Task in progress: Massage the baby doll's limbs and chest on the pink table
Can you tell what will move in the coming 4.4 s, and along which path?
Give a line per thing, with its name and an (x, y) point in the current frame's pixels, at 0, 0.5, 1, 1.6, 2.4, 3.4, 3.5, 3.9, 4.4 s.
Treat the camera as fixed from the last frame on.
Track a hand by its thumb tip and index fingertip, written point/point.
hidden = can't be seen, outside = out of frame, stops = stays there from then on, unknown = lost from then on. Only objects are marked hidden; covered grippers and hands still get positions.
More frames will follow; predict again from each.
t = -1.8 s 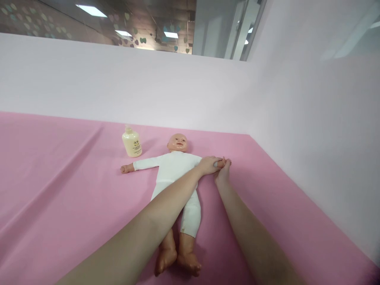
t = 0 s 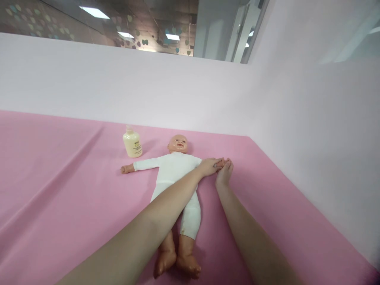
left hand: (221, 167)/(223, 159) (219, 165)/(223, 161) (219, 166)/(222, 163) (218, 166)/(222, 162) (217, 169)/(220, 165) (214, 155)/(216, 153) (204, 151)/(206, 151) (147, 166)/(143, 160) (135, 155)/(130, 154)
right hand: (229, 161)/(228, 158) (222, 161)/(221, 156) (221, 161)/(222, 155) (221, 162)/(221, 155) (221, 163)/(230, 157) (213, 164)/(213, 159) (212, 164)/(212, 160) (213, 164)/(211, 160) (209, 165)/(210, 156)

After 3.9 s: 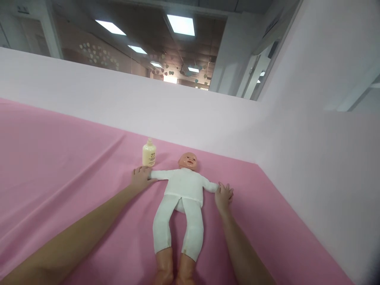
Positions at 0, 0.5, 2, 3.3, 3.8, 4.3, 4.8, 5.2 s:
left hand: (156, 177)/(153, 171) (148, 165)/(144, 163) (180, 190)/(176, 188) (179, 185)/(179, 186) (179, 185)/(178, 186) (174, 180)/(177, 186) (172, 175)/(176, 181) (179, 183)/(177, 184)
right hand: (218, 186)/(217, 182) (215, 187)/(217, 177) (169, 190)/(166, 174) unknown

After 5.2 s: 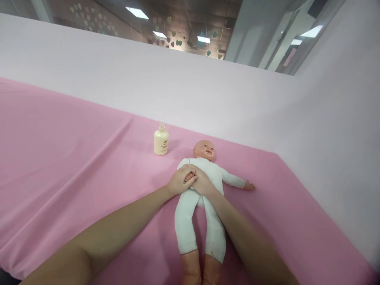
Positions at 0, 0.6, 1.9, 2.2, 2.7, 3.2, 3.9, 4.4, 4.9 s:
left hand: (196, 175)/(194, 176) (192, 174)/(194, 174) (178, 183)/(177, 175) (188, 191)/(191, 188) (196, 230)/(204, 234) (205, 250)/(216, 238) outside/(215, 265) outside/(217, 260) (197, 264)/(214, 254)
right hand: (187, 176)/(183, 169) (189, 178)/(183, 165) (209, 208)/(203, 193) (211, 210)/(205, 193) (214, 212)/(207, 192) outside/(191, 262) outside outside outside

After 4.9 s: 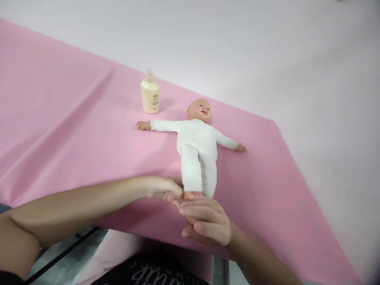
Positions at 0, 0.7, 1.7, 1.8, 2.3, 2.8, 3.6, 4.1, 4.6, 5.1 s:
left hand: (184, 203)/(200, 197) (185, 200)/(199, 201) (190, 200)/(207, 188) (189, 206)/(206, 192) (183, 219)/(198, 210) (186, 205)/(202, 212) (184, 216)/(200, 209) (177, 224)/(196, 221) (178, 232)/(195, 227) (180, 229)/(196, 222)
right hand: (187, 231)/(186, 224) (183, 237)/(183, 231) (182, 235)/(189, 203) (181, 234)/(183, 204) (177, 237)/(182, 200) (182, 223)/(200, 213) (185, 226)/(189, 213) (190, 230)/(184, 209) (183, 231)/(183, 220) (178, 229)/(178, 216)

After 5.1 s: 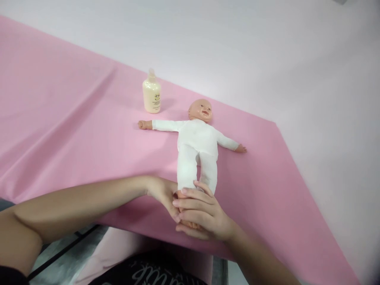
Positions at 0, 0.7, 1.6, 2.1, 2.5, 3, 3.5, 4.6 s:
left hand: (180, 227)/(196, 221) (181, 223)/(195, 221) (177, 220)/(195, 219) (177, 220)/(196, 220) (178, 220)/(190, 222) (181, 220)/(192, 221) (181, 223)/(193, 221) (158, 235)/(171, 246)
right hand: (178, 228)/(179, 215) (181, 232)/(180, 210) (181, 232)/(179, 199) (189, 232)/(179, 200) (180, 232)/(179, 203) (184, 232)/(180, 204) (180, 234)/(180, 213) (176, 237)/(178, 215)

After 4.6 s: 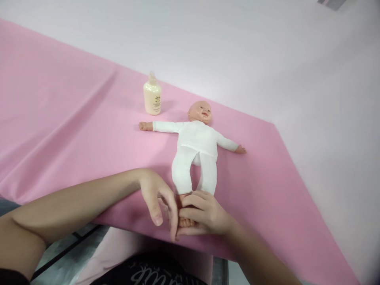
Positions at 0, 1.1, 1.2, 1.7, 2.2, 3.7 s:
left hand: (159, 233)/(172, 244) (189, 194)/(183, 195) (189, 195)/(182, 196) (185, 216)/(188, 213) (189, 203)/(199, 203) (188, 197)/(185, 200)
right hand: (176, 237)/(179, 214) (185, 210)/(192, 205) (186, 205)/(195, 203) (207, 198)/(203, 199) (215, 210)/(201, 180) (196, 218)/(194, 207)

